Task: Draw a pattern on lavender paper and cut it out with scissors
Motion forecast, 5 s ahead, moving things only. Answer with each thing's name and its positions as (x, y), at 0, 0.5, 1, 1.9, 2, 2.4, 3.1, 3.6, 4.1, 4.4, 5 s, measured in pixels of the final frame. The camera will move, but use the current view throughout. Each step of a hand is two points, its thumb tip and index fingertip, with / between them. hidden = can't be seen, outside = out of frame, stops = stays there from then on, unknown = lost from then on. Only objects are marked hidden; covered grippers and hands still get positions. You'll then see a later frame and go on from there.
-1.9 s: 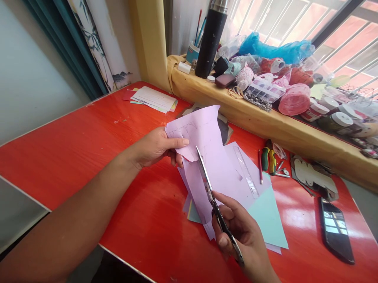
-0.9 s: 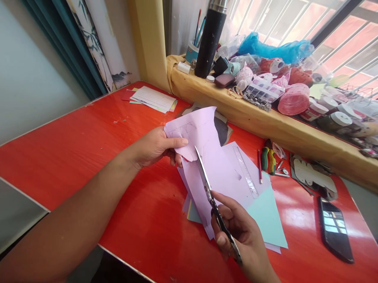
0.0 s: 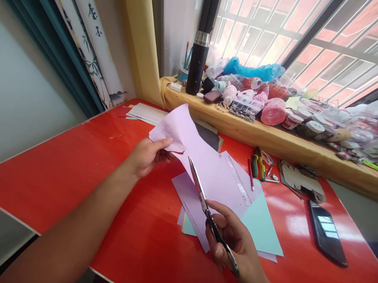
lavender paper sheet with drawn pattern: (194, 149) (195, 160) (184, 164) (187, 131) (185, 126) (191, 119) (196, 123) (197, 122) (189, 120) (193, 121) (204, 127)
metal scissors with black handles: (208, 213) (215, 206) (218, 207) stops
left hand: (176, 140)/(176, 143) (182, 151)/(179, 146) (159, 126)/(163, 141) (164, 129)/(164, 129) (161, 127)/(163, 126) (159, 125)/(162, 122) (162, 128)/(167, 125) (162, 129)/(166, 125) (159, 126)/(160, 120) (163, 127)/(165, 122) (169, 134)/(172, 129)
right hand: (215, 245)/(204, 202) (222, 229)/(210, 196) (225, 227)/(213, 194) (227, 228)/(214, 194) (227, 229)/(214, 194) (225, 234)/(210, 194) stops

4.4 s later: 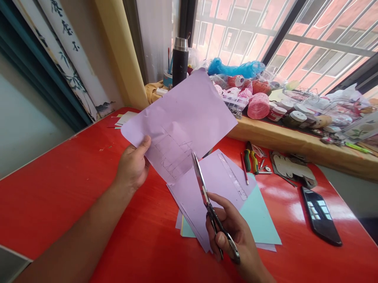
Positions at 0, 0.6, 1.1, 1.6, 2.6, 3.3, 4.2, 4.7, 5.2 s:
lavender paper sheet with drawn pattern: (180, 124) (192, 129) (200, 136) (201, 137) (199, 136) (199, 136) (199, 136) (199, 136) (199, 139)
left hand: (151, 134)/(152, 129) (157, 139)/(160, 135) (164, 143)/(167, 140) (164, 144)/(169, 142) (164, 143)/(168, 141) (164, 143)/(168, 141) (165, 141)/(166, 140) (164, 139)/(165, 140) (160, 137)/(159, 138)
right hand: (217, 232)/(204, 195) (217, 232)/(204, 194) (218, 232)/(208, 194) (218, 230)/(210, 193) (219, 228)/(211, 193) (217, 228)/(209, 194) (215, 229)/(209, 194) (211, 229)/(206, 196) (207, 236)/(201, 200)

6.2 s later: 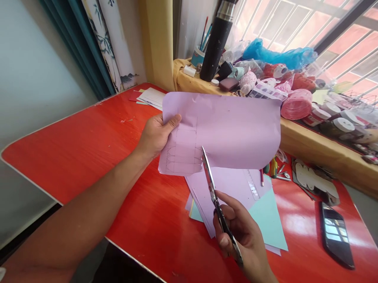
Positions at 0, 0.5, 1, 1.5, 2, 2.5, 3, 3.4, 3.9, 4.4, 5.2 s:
lavender paper sheet with drawn pattern: (219, 132) (218, 132) (220, 134) (222, 134) (222, 134) (219, 134) (218, 133) (217, 135) (215, 136) (214, 141) (214, 139)
metal scissors with black handles: (217, 204) (217, 205) (220, 204) (222, 203) (221, 203) (218, 204) (216, 206) (214, 206) (213, 208) (211, 210) (210, 211)
right hand: (220, 233)/(215, 193) (219, 233)/(216, 194) (222, 231)/(218, 192) (226, 230)/(218, 191) (227, 231)/(219, 192) (222, 232)/(215, 193) (220, 236)/(214, 196) (217, 236)/(212, 196) (217, 239)/(211, 197) (214, 242)/(209, 200) (213, 240)/(208, 200)

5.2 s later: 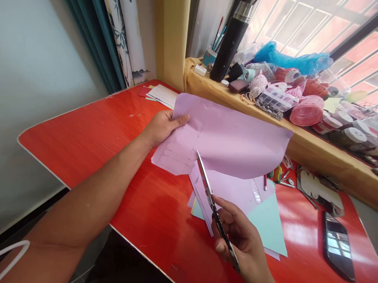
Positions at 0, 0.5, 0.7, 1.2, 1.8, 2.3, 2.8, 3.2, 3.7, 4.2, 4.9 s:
lavender paper sheet with drawn pattern: (221, 139) (216, 139) (213, 142) (217, 148) (218, 156) (215, 156) stops
metal scissors with black handles: (213, 208) (217, 198) (218, 195) (222, 193) (216, 196) (215, 196) (216, 199) (217, 200) stops
left hand: (194, 117)/(190, 123) (193, 119)/(194, 122) (192, 113)/(201, 126) (202, 155)/(203, 146) (203, 137)/(197, 135) (201, 139)/(194, 137) (200, 136)/(195, 133) stops
right hand: (215, 237)/(211, 198) (216, 216)/(214, 189) (217, 210)/(214, 186) (221, 204)/(218, 183) (216, 210)/(212, 185) (217, 209)/(210, 185) (219, 219)/(212, 187) (222, 222)/(213, 187) stops

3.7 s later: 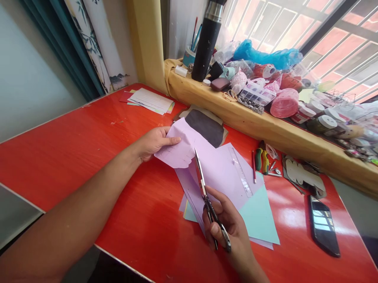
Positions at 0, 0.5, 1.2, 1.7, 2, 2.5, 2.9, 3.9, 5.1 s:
right hand: (212, 223)/(204, 188) (212, 223)/(202, 189) (212, 225)/(203, 189) (214, 222)/(204, 188) (214, 221)/(205, 188) (213, 221)/(205, 188) (211, 221)/(204, 188) (204, 229)/(200, 193) (206, 228)/(200, 193)

